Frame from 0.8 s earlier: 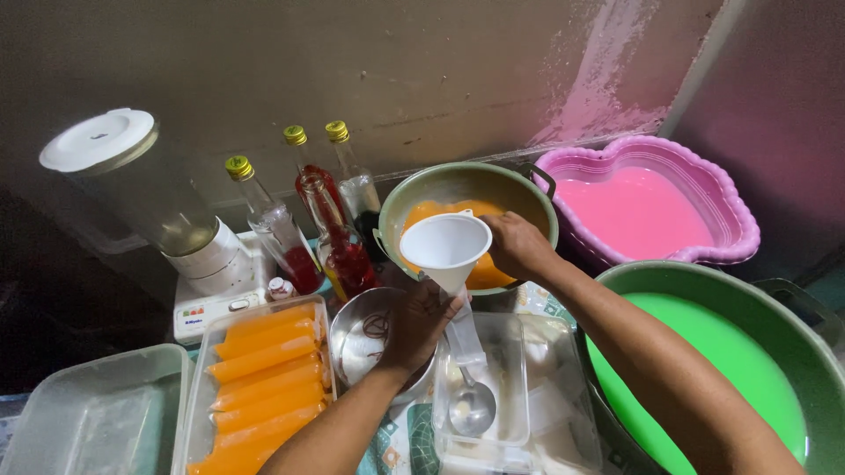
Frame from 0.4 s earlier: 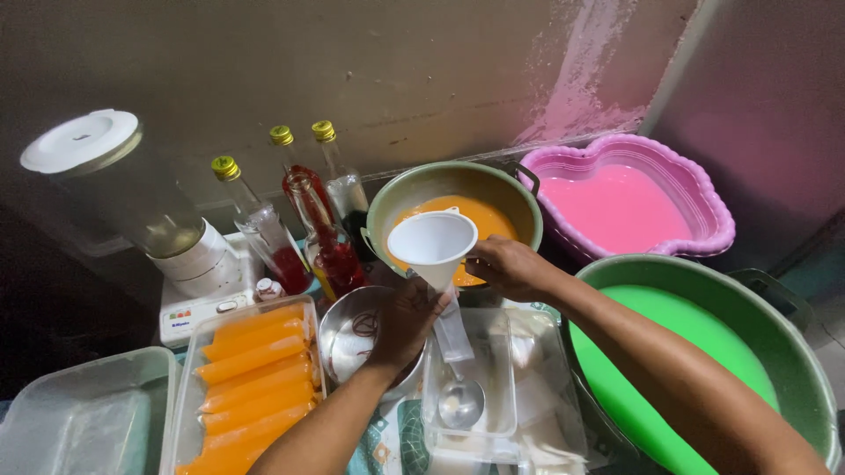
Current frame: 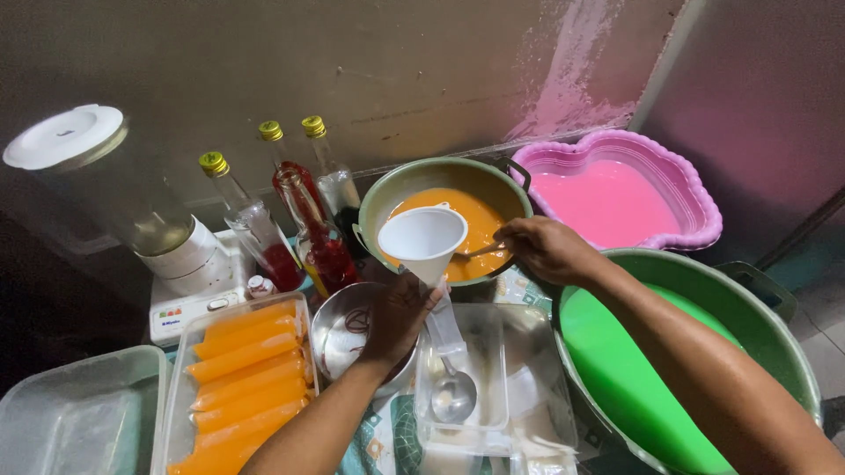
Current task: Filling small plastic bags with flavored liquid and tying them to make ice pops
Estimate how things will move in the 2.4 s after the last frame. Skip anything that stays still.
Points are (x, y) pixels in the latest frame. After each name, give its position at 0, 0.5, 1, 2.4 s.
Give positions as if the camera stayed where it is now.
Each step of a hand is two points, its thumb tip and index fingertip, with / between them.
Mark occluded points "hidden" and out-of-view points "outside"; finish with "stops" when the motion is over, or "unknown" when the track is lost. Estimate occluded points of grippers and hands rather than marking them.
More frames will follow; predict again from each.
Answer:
long-handled metal ladle: (481, 251) (508, 229) (514, 251) (487, 212)
right hand: (504, 244)/(497, 237) (522, 235)/(518, 221) (526, 235)/(523, 237) (570, 191)/(561, 195)

